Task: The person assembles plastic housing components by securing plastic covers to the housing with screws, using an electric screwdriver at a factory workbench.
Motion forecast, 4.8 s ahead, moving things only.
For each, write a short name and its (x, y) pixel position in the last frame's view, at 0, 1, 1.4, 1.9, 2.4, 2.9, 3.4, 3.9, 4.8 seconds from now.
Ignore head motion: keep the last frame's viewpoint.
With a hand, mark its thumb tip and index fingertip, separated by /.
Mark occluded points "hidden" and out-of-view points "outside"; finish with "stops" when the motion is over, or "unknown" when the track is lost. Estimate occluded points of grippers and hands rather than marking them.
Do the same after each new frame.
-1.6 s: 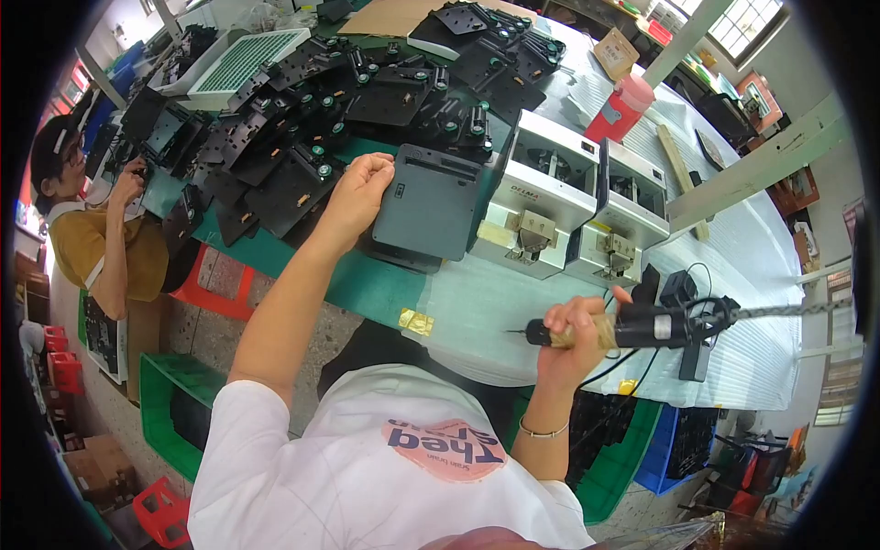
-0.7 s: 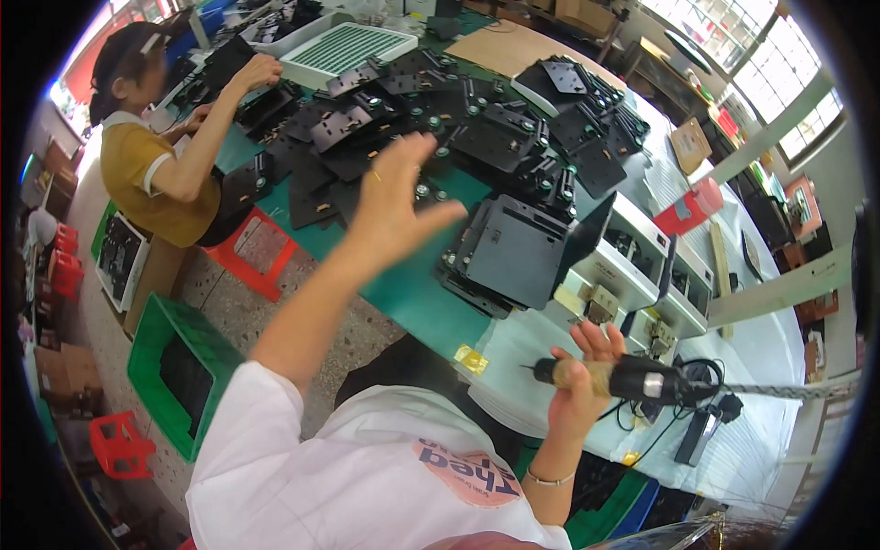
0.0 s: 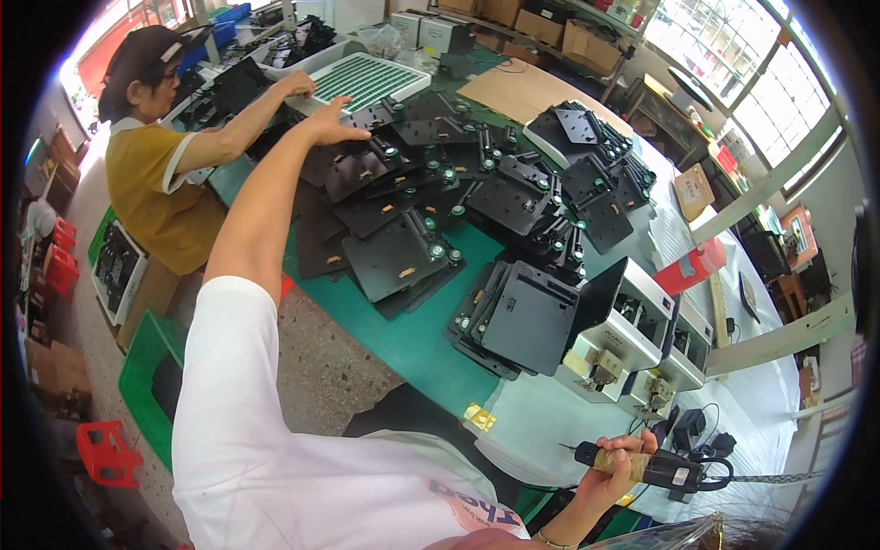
electric screwdriver: (649, 467) (688, 417) (689, 412) (689, 411) (686, 408) (689, 365) (680, 417) (652, 469) (635, 464)
black plastic housing plate with roller: (369, 121) (322, 149) (481, 381) (539, 427) (542, 425) (542, 425) (542, 425) (523, 422) (519, 422)
left hand: (362, 136)/(346, 99) (331, 115)/(327, 76) (390, 422)/(431, 314) (479, 461)/(532, 408) (481, 463)/(525, 416) outside (466, 522)/(458, 520) (511, 468)/(537, 463) (511, 464)/(534, 461)
right hand: (621, 450)/(648, 430) (660, 383)/(693, 368) (657, 379)/(690, 365) (655, 377)/(686, 364) (645, 375)/(678, 361) (634, 345)/(682, 320) (633, 393)/(685, 367) (618, 451)/(666, 431) (574, 448)/(627, 434)

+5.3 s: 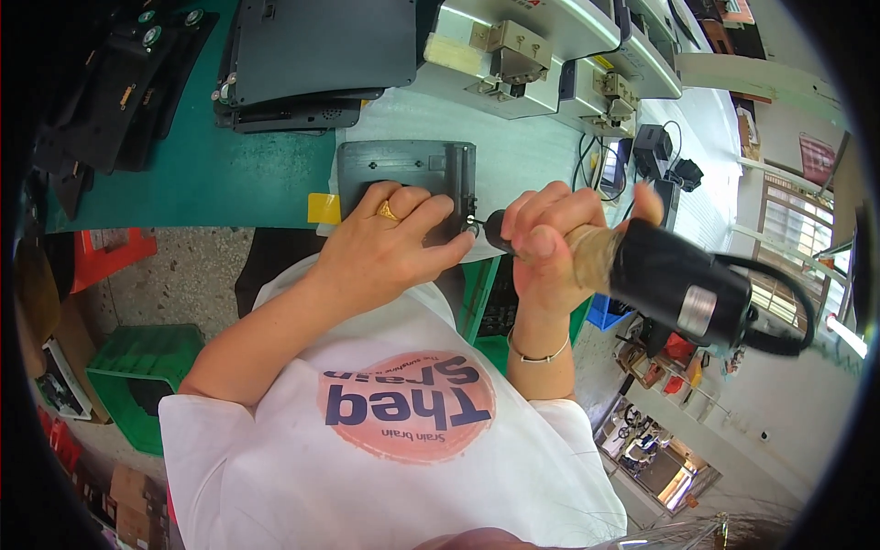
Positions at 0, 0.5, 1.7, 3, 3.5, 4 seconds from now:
electric screwdriver: (635, 271) (630, 285) (710, 143) (644, 271) (637, 284) (660, 303)
left hand: (430, 256)/(462, 242) (428, 250)/(462, 238) (431, 249)/(463, 235) (434, 243)/(462, 220) (432, 244)/(459, 221) (450, 249)/(466, 229)
right hand: (532, 232)/(631, 183) (533, 233)/(617, 226) (642, 67)/(714, 69) (575, 236)/(648, 194) (550, 244)/(635, 205) (593, 276)/(678, 226)

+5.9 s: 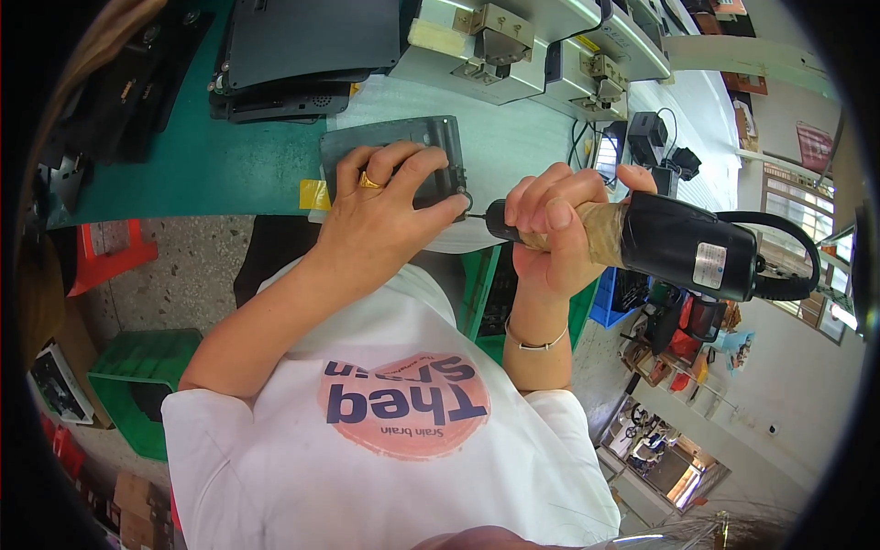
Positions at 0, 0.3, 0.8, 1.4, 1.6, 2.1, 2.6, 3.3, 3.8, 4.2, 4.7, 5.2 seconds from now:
electric screwdriver: (635, 236) (631, 239) (624, 268) (616, 274) (619, 274) (739, 191) (725, 151) (726, 115) (660, 220) (617, 212) (590, 207) (590, 218)
black plastic housing plate with roller: (393, 166) (394, 167) (394, 165) (396, 164) (398, 164) (406, 180) (410, 178) (410, 171) stops
left hand: (430, 227)/(452, 209) (432, 226)/(453, 209) (431, 226)/(455, 207) (434, 226)/(458, 207) (431, 225)/(454, 208) (399, 248)/(417, 173) (398, 244)/(422, 172) (399, 242)/(418, 160) (389, 246)/(406, 220) (389, 239)/(406, 222) (394, 238)/(410, 214) (401, 228)/(406, 209)
right hand: (553, 205)/(624, 162) (538, 209)/(618, 162) (518, 213)/(602, 198) (518, 210)/(609, 195) (508, 204)/(596, 185) (716, 135)/(751, 152) (692, 95)/(733, 107) (687, 78)/(720, 70) (605, 205)/(660, 144) (498, 194)/(577, 132) (455, 198)/(545, 116) (436, 204)/(534, 128)

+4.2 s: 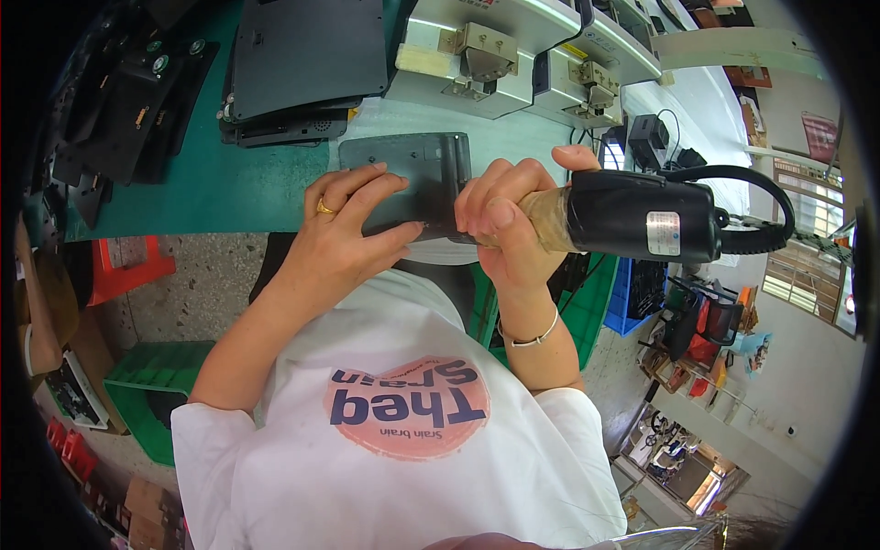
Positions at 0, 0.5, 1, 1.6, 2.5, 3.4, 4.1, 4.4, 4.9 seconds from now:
electric screwdriver: (602, 216) (575, 213) (574, 223) (635, 215) (719, 147) (708, 75) (711, 127) (710, 151) (578, 233)
right hand: (485, 205)/(560, 140) (446, 211)/(526, 128) (430, 218)/(515, 140) (527, 193)/(599, 136) (679, 94)/(725, 100) (662, 47)/(688, 36) (656, 79)/(699, 68) (678, 115)/(706, 99) (466, 216)/(536, 151)

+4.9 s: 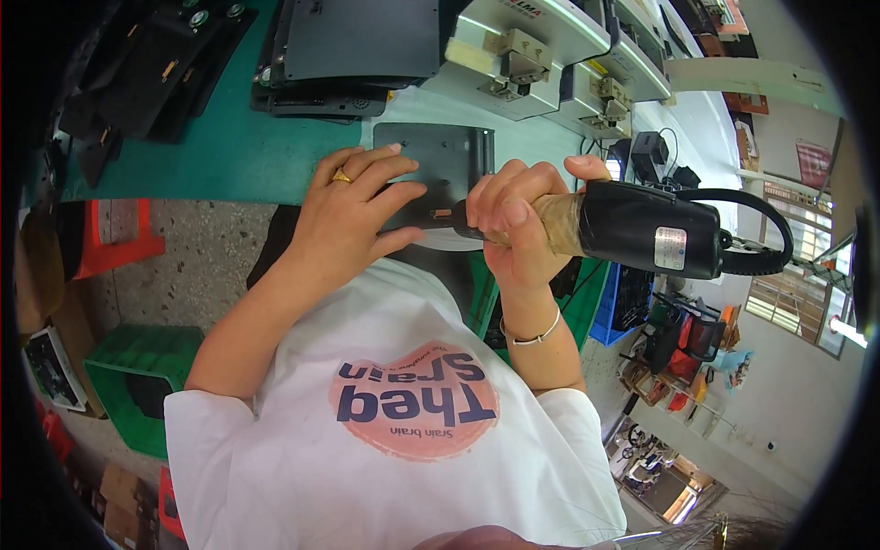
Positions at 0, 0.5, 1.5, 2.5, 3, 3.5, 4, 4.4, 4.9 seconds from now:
electric screwdriver: (602, 224) (586, 226) (574, 207) (672, 239) (662, 213) (650, 207) (654, 212) (695, 209) (681, 120)
black plastic housing plate with roller: (433, 176) (434, 174) (436, 166) (450, 201) outside (360, 24) stops
black plastic housing plate with roller: outside outside outside outside outside outside outside outside (262, 88)
left hand: (408, 237)/(413, 194) (410, 234)/(415, 197) (418, 224)/(422, 180) (380, 225)/(391, 213) (376, 10)/outside (439, 90)/(423, 48) unknown
right hand: (503, 202)/(570, 149) (462, 202)/(542, 140) (474, 180)/(570, 129) (668, 210)/(695, 199) (642, 181)/(671, 170) (623, 174)/(655, 162) (632, 183)/(661, 170) (676, 172)/(707, 153) (621, 64)/(681, 54)

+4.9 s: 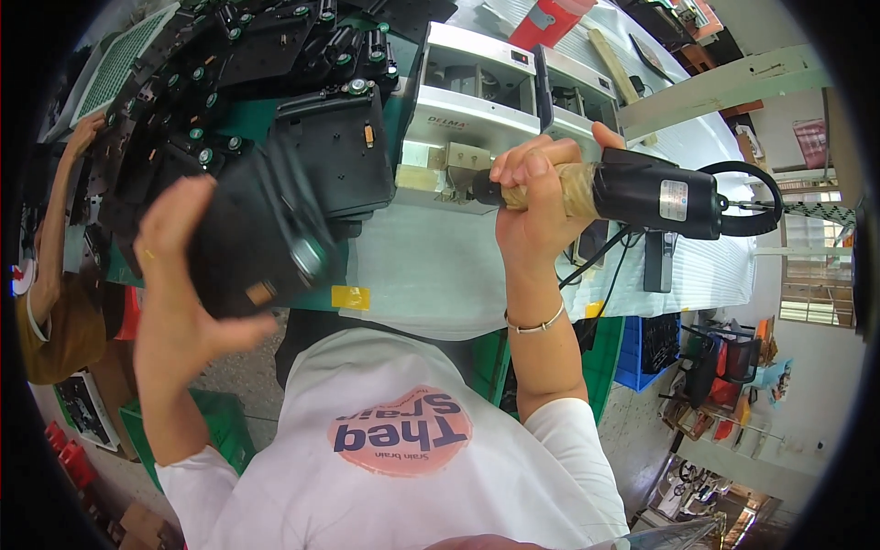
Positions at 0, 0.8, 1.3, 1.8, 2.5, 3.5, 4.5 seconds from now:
electric screwdriver: (605, 190) (604, 169) (591, 151) (586, 280) (577, 286) (576, 318) (572, 290)
black plastic housing plate with roller: (259, 234) (407, 282) (405, 276) stops
left hand: (261, 317)/(211, 186) (399, 332)/(414, 261) (405, 326)/(411, 276) (427, 324)/(454, 309) (430, 324)/(448, 308) (447, 318)/(447, 306) (440, 324)/(454, 310)
right hand: (533, 155)/(598, 117) (522, 140)/(585, 95) (493, 140)/(546, 84) (528, 266)/(574, 215) (516, 270)/(575, 223) (511, 317)/(589, 258) (511, 274)/(573, 227)

